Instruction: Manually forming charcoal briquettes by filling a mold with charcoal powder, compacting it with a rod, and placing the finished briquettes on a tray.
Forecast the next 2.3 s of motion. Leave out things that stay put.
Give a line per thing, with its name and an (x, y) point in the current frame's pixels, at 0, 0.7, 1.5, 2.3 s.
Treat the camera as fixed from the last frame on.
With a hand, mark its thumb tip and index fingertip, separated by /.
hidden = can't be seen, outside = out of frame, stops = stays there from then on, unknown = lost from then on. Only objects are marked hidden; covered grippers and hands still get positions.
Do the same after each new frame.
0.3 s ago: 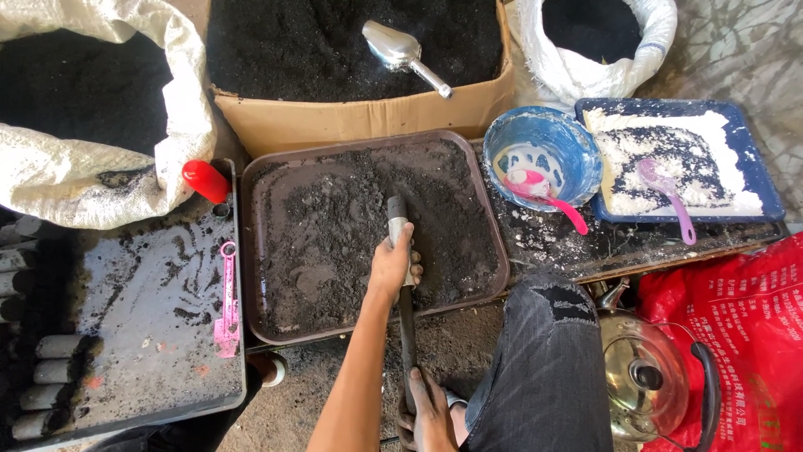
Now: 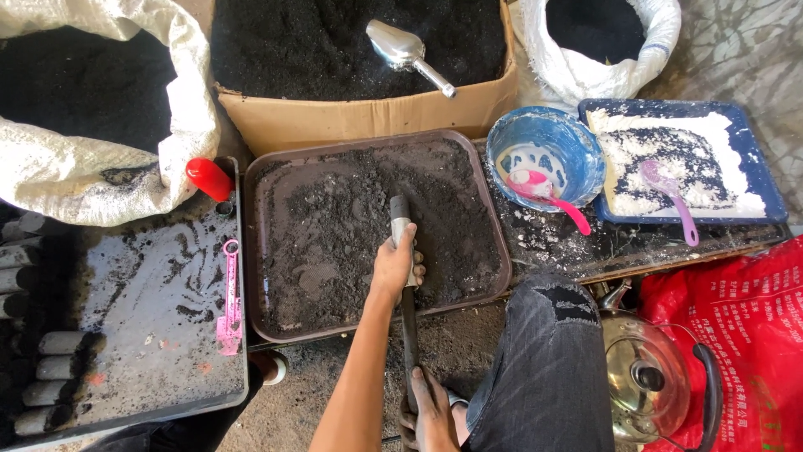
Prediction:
left hand: (413, 223)/(413, 243) (414, 227)/(413, 247) (420, 238)/(415, 251) (391, 218)/(396, 217)
right hand: (415, 368)/(407, 389) (417, 369)/(409, 391) (421, 373)/(411, 388) (418, 360)/(414, 357)

